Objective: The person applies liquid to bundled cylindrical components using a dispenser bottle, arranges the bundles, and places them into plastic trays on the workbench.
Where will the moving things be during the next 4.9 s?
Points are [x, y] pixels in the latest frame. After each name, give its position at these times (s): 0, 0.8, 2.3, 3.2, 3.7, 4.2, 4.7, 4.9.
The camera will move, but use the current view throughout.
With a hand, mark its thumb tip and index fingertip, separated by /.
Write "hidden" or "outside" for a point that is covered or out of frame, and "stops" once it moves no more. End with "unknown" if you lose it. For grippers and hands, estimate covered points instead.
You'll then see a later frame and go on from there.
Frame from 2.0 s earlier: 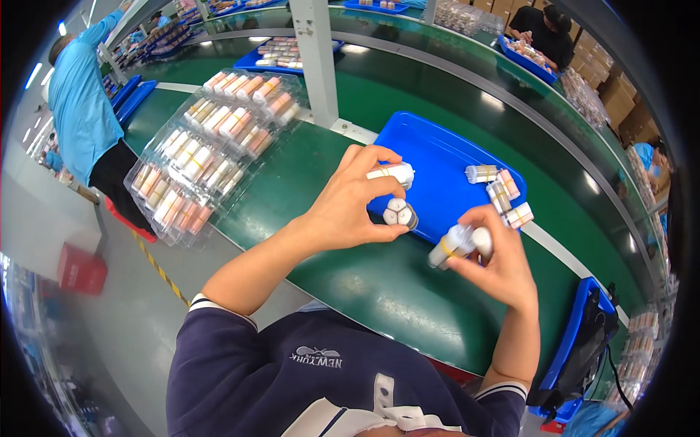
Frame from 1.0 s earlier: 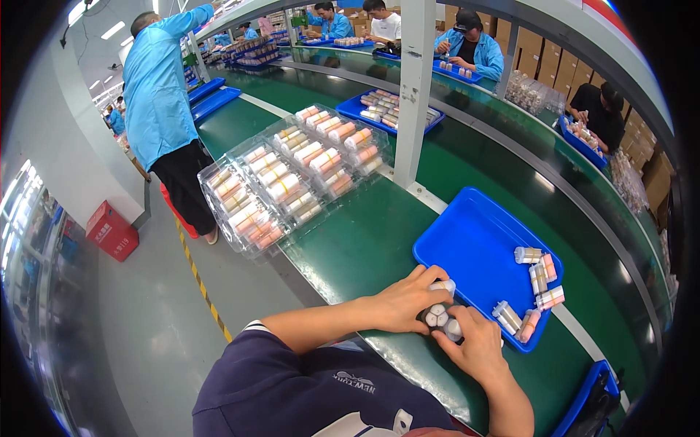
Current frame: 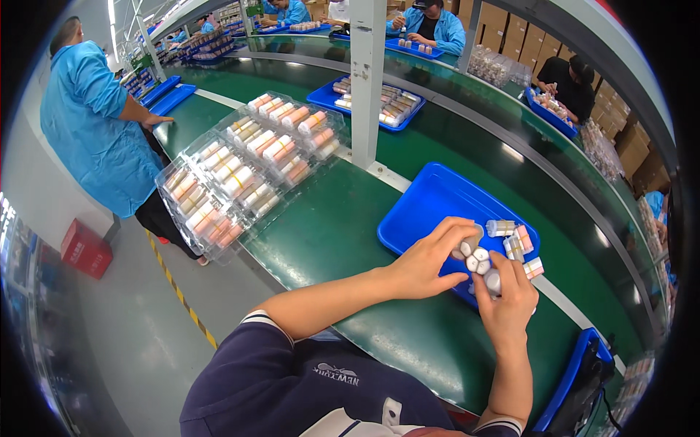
blue plastic tray: [454, 232] [471, 243] [389, 259] [363, 261] stops
blue plastic tray full of bundles: [366, 104] [366, 104] [423, 129] [514, 254] [553, 271] [558, 277] [555, 279] [547, 273]
white plastic hand tool: [493, 282] [548, 269] [513, 205] [528, 351] [530, 355] stops
banded bundle of small tubes: [468, 238] [391, 224] stops
banded bundle of small tubes: [477, 261] [330, 254] stops
banded bundle of small tubes: [500, 228] [500, 228] [500, 228] [500, 228] [500, 228] [500, 228] [500, 228] [406, 232]
banded bundle of small tubes: [513, 249] [513, 249] [513, 249] [513, 249] [429, 269] [476, 238] [483, 237] [483, 237]
banded bundle of small tubes: [532, 269] [532, 269] [532, 269] [532, 269] [518, 241] [504, 218] [495, 226] [495, 226]
left hand: [461, 278]/[476, 233] [400, 224]/[408, 195] [302, 238]/[307, 218] [388, 280]/[406, 250] [406, 268]/[421, 251] [463, 218]/[496, 198] [460, 216]/[479, 206] [400, 242]/[413, 209]
right hand: [476, 279]/[493, 254] [542, 262]/[543, 256] [504, 180]/[505, 184] [530, 328]/[534, 321] [530, 334]/[534, 328] stops

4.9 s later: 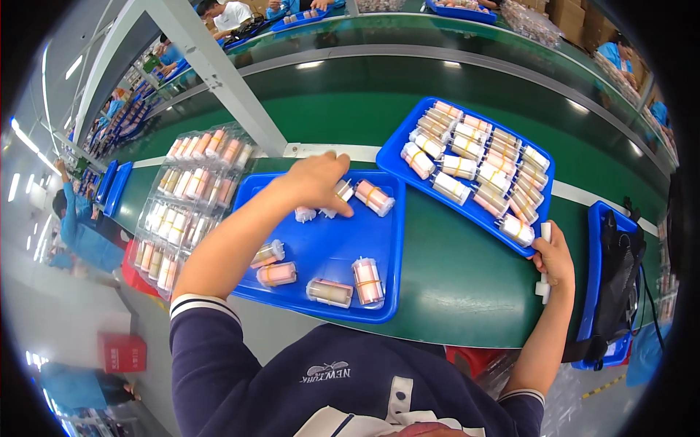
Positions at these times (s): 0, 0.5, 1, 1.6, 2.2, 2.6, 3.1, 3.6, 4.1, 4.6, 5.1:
banded bundle of small tubes: [305, 213] [305, 213] [305, 213] [305, 213] [251, 242] [257, 238] [260, 228] [282, 225] [510, 169] stops
banded bundle of small tubes: [267, 255] [267, 255] [267, 255] [267, 255] [267, 255] [265, 255] [282, 247] [294, 240] [480, 177] [503, 187] [503, 187]
banded bundle of small tubes: [337, 197] [358, 228] [436, 168] [464, 175] stops
banded bundle of small tubes: [374, 198] [377, 194] [452, 136] [469, 150] stops
left hand: [342, 208]/[341, 171] [342, 236]/[357, 219] [415, 177]/[430, 157] [323, 159]/[299, 153] [262, 259]/[271, 225] [255, 265]/[270, 225] [277, 212]/[291, 184] [298, 261]/[291, 201] [476, 184]/[514, 153] [428, 201]/[470, 151] [270, 287]/[281, 269]
right hand: [534, 240]/[534, 229] [531, 240]/[534, 231] [531, 239]/[533, 229] [538, 239]/[538, 227] [540, 239]/[539, 227] [542, 241]/[540, 228] [535, 238]/[536, 230] [537, 237]/[544, 214] [535, 241]/[543, 217] [535, 239]/[543, 214] [549, 237]/[554, 214]

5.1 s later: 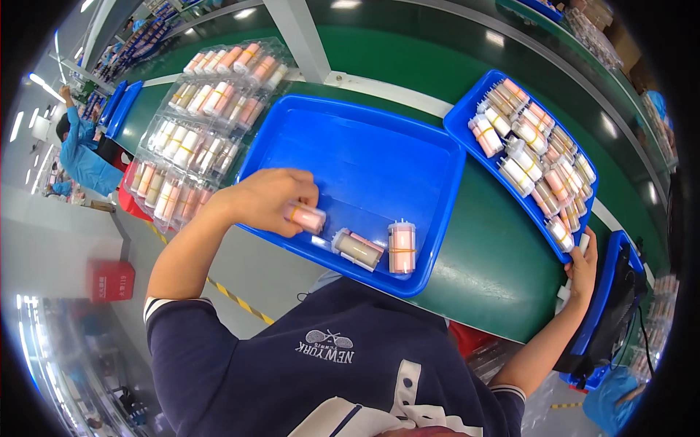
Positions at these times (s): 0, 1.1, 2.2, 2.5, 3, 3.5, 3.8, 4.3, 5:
blue plastic tray: [352, 191] [352, 191] [352, 191] [352, 191] [352, 191] [360, 184] [350, 189] [464, 186] [447, 166]
blue plastic tray full of bundles: [525, 162] [529, 163] [529, 158] [538, 163] [539, 159] [541, 163] [545, 153] [484, 161] [473, 177]
white plastic hand tool: [573, 271] [568, 268] [568, 266] [567, 267] [563, 259] [568, 265] [573, 262] [561, 266] [568, 270]
banded bundle of small tubes: [305, 217] [534, 93] [549, 119] [549, 119] hidden hidden hidden hidden hidden
banded bundle of small tubes: [358, 249] [535, 112] [543, 129] [543, 129] hidden hidden hidden hidden hidden
banded bundle of small tubes: [401, 247] [401, 247] [396, 254] [544, 166] [573, 152] hidden hidden hidden hidden
left hand: [291, 228]/[306, 210] [517, 117]/[537, 91] [376, 247]/[400, 238] [527, 177]/[534, 154] [561, 155]/[572, 133] [307, 160]/[303, 125] [261, 191]/[257, 177] [376, 161]/[370, 135] [415, 232]/[403, 164]
right hand: [574, 246]/[582, 225] [565, 246]/[575, 225] [565, 245]/[575, 225] [565, 247]/[576, 227] [559, 239]/[566, 234] [570, 240]/[573, 232] [581, 235]/[584, 231] [562, 243]/[566, 230] [567, 233]/[567, 250]

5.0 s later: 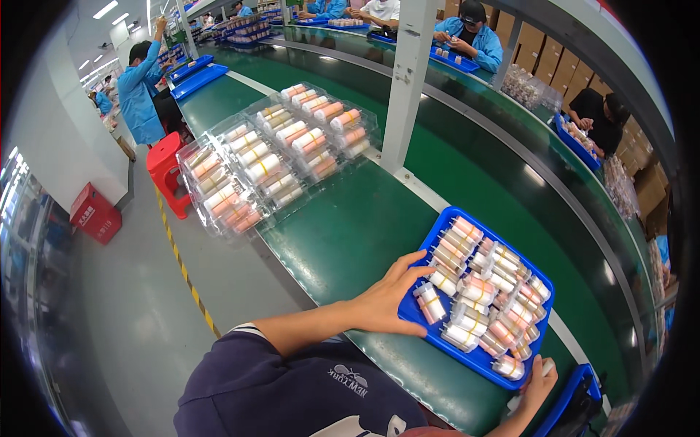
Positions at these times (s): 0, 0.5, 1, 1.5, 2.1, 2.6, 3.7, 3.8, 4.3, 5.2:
blue plastic tray full of bundles: [479, 295] [482, 282] [472, 273] stops
white plastic hand tool: [529, 388] [525, 379] [626, 333] [587, 333] [559, 381] [526, 422] [549, 311] [544, 312] [494, 318] [480, 329]
banded bundle of small tubes: [477, 290] [477, 290] [477, 290] [477, 290] [477, 290] [477, 290] [447, 280] [423, 309] [421, 321] [426, 330]
left hand: [419, 323]/[432, 268] [422, 303]/[429, 256] [416, 305]/[423, 262] [412, 310]/[426, 270] [414, 302]/[424, 272] [425, 274]/[451, 262] [438, 294]/[459, 257] [419, 324]/[440, 289] [416, 336]/[432, 304] [414, 341]/[439, 306]
right hand: [538, 357]/[533, 371] [531, 345]/[528, 352] unknown

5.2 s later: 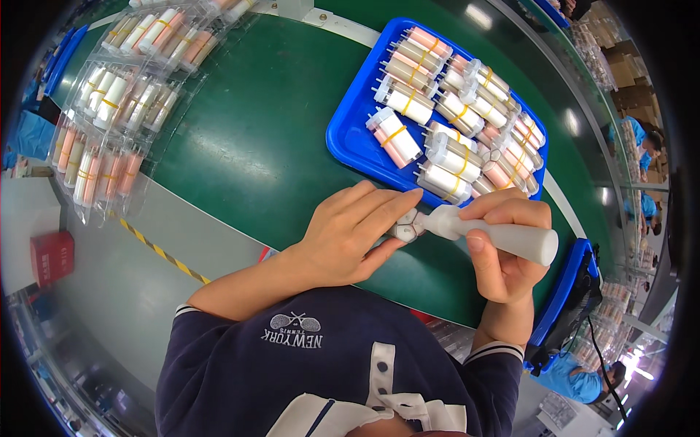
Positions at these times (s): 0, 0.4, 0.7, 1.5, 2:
right hand: [459, 229]/[483, 217] [453, 233]/[483, 221] [449, 230]/[477, 214] [461, 239]/[484, 229] [442, 243]/[469, 225]

